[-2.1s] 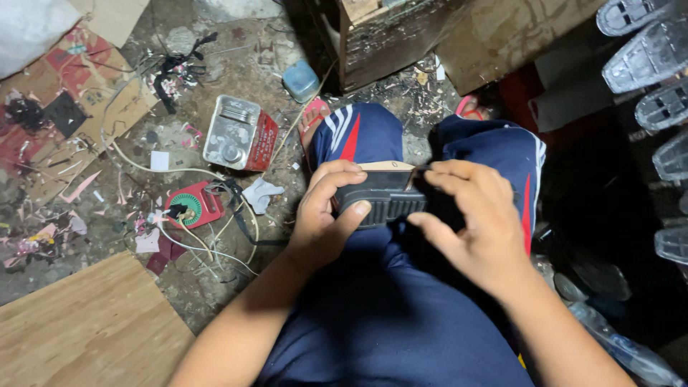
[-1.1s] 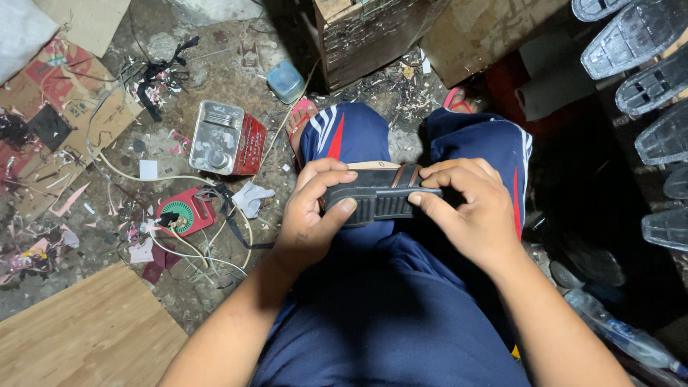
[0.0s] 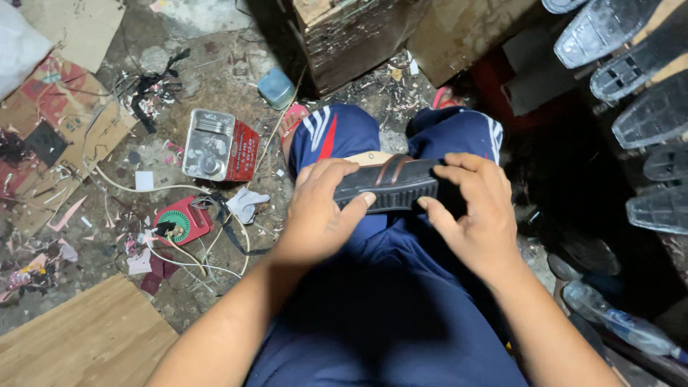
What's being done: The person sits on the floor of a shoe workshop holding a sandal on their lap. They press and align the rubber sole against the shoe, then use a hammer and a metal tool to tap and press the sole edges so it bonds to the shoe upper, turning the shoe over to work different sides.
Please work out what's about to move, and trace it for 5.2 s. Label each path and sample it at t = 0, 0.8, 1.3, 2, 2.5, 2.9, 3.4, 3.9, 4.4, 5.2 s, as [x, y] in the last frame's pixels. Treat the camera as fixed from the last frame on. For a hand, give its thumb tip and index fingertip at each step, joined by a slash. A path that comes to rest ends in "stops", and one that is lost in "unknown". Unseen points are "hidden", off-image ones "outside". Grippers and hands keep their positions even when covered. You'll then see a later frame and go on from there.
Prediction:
black shoe with brown stripes and ribbed rubber sole: [398, 184] [415, 176] [414, 169] [397, 177] [390, 123] [354, 189] [356, 187] [360, 182] [366, 184] [366, 181]
left hand: [370, 196]/[358, 164] [407, 194]/[408, 149] [406, 181]/[402, 140] [404, 192]/[420, 136] [391, 159]/[388, 106] [314, 200]/[307, 158] [371, 206]/[366, 183] [377, 194]/[372, 167] [386, 193]/[391, 160] [406, 193]/[388, 168]
right hand: [431, 197]/[447, 165] [446, 188]/[467, 174] [446, 176]/[463, 162] [433, 179]/[458, 163] [429, 227]/[472, 143] [398, 234]/[407, 177] [386, 202]/[402, 191] [391, 196]/[417, 169] [425, 213]/[439, 183] [423, 200]/[448, 170]

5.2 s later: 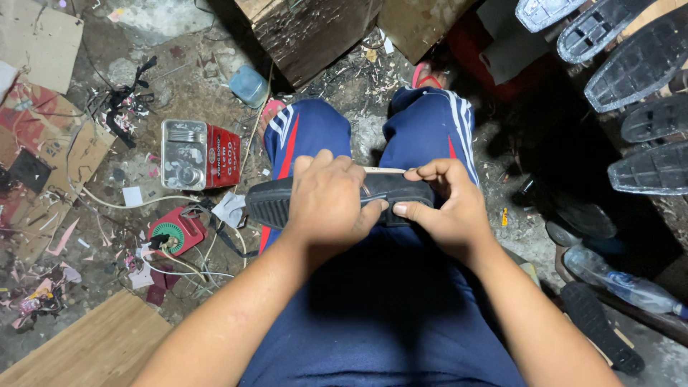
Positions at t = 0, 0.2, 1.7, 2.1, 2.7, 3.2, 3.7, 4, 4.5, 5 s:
black shoe with brown stripes and ribbed rubber sole: [342, 199] [344, 193] [323, 214] [318, 213] [304, 222] [306, 214] [352, 244] [356, 257] [353, 245] [352, 250]
left hand: [381, 208]/[360, 185] [385, 200]/[364, 179] [318, 220]/[304, 206] [312, 224]/[296, 187] [290, 234]/[283, 216] [276, 264]/[250, 190] [335, 275]/[367, 199] [337, 284]/[372, 222] [341, 263]/[341, 219] [339, 260]/[341, 239]
right hand: [400, 209]/[421, 177] [404, 203]/[421, 168] [339, 219]/[351, 204] [340, 217]/[355, 190] [318, 236]/[315, 184] [330, 243]/[316, 178] [391, 274]/[392, 262] [370, 272]/[370, 229] [360, 258]/[355, 229] [343, 250]/[351, 238]

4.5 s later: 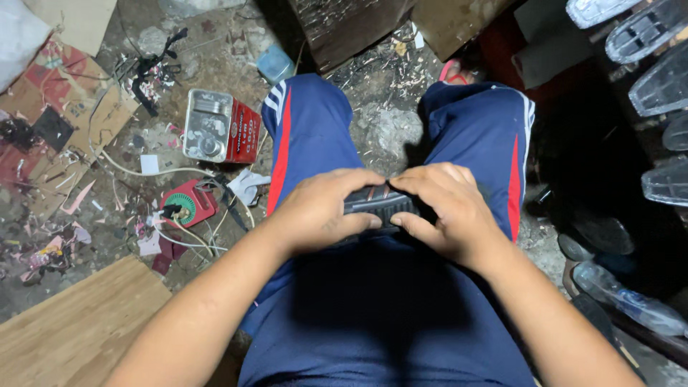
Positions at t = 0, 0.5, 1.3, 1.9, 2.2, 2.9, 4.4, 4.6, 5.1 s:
black shoe with brown stripes and ribbed rubber sole: [392, 207] [392, 212] [396, 220] [397, 220] [396, 219] [401, 219] [417, 219] stops
left hand: [379, 224]/[383, 179] [378, 220]/[380, 200] [377, 234]/[382, 217] [394, 225]/[374, 222] [394, 223]/[373, 220] [412, 246]/[426, 208] [433, 231]/[439, 198] [454, 236]/[450, 209] [448, 241]/[460, 206]
right hand: [397, 223]/[397, 191] [382, 211]/[392, 200] [414, 225]/[423, 207] [412, 225]/[427, 201] [415, 222]/[423, 207] [426, 231]/[438, 206] [456, 219]/[465, 207] [456, 217]/[466, 205] [468, 233]/[477, 204]

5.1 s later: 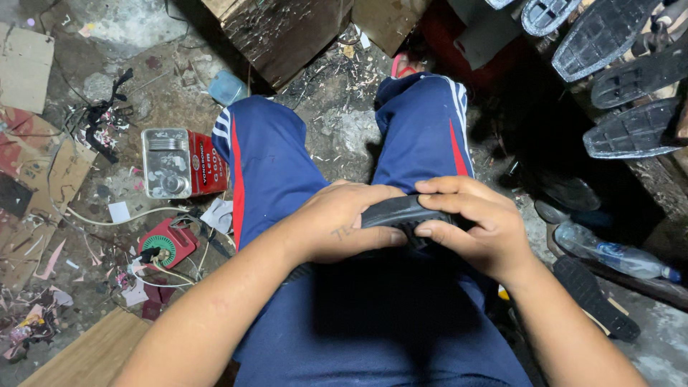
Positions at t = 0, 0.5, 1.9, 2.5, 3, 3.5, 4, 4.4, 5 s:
black shoe with brown stripes and ribbed rubber sole: [376, 226] [373, 226] [385, 181] [388, 180] [387, 188] [384, 196] [388, 208] [384, 219] [373, 209]
left hand: [401, 242]/[409, 206] [392, 242]/[400, 203] [418, 193]/[412, 160] [427, 187]/[423, 153] [411, 197]/[411, 158] [418, 201]/[415, 167] [418, 216]/[418, 178] [423, 232]/[416, 199] [399, 230]/[380, 184]
right hand: [422, 229]/[424, 201] [406, 221]/[426, 192] [423, 174]/[429, 163] [423, 175]/[435, 154] [424, 183]/[427, 168] [426, 197]/[445, 167] [429, 207]/[449, 190] [427, 227]/[459, 183] [417, 220]/[434, 196]

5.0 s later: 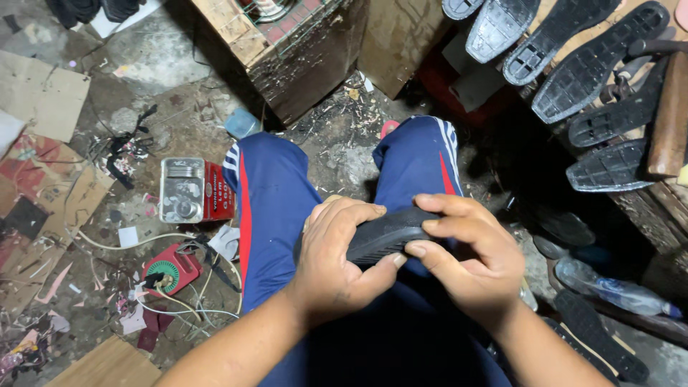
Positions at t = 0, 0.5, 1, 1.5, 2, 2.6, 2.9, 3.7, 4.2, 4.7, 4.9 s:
black shoe with brown stripes and ribbed rubber sole: [371, 236] [356, 221] [372, 226] [427, 231] [424, 261] [333, 209] [320, 203] [309, 207] [314, 211] [319, 208] [320, 207]
left hand: [395, 258]/[377, 213] [351, 247]/[337, 183] [379, 251]/[368, 182] [423, 256]/[425, 177] [420, 291]/[417, 212] [285, 227]/[275, 189] [276, 229]/[269, 194] [259, 226]/[259, 205] [272, 231]/[268, 219] [268, 225]/[271, 207] [276, 226]/[277, 197]
right hand: [412, 249]/[427, 225] [371, 251]/[379, 196] [390, 249]/[396, 203] [441, 238]/[461, 217] [426, 269]/[455, 244] [313, 237]/[306, 197] [282, 232]/[277, 207] [282, 232]/[278, 205] [276, 230]/[282, 215] [300, 230]/[298, 205] [303, 228]/[303, 210]

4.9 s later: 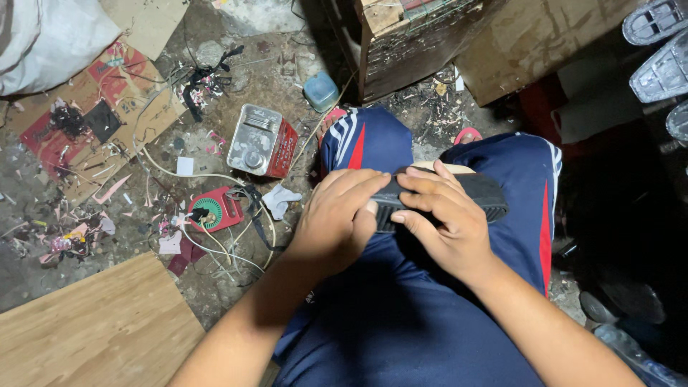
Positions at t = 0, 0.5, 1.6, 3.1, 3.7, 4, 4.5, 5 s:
black shoe with brown stripes and ribbed rubber sole: [424, 201] [424, 201] [421, 195] [423, 177] [428, 186] [436, 192] [434, 194] [428, 185]
left hand: [371, 207]/[383, 178] [379, 209]/[381, 185] [391, 195]/[396, 165] [424, 188]/[400, 158] [418, 197]/[397, 168] [422, 188]/[401, 160] [456, 226]/[457, 167] [459, 204]/[446, 171]
right hand: [396, 217]/[401, 199] [398, 214]/[410, 187] [419, 210]/[428, 194] [432, 191]/[442, 183] [461, 229]/[480, 160] [473, 239]/[501, 170] [473, 223]/[485, 203] [470, 206]/[491, 164]

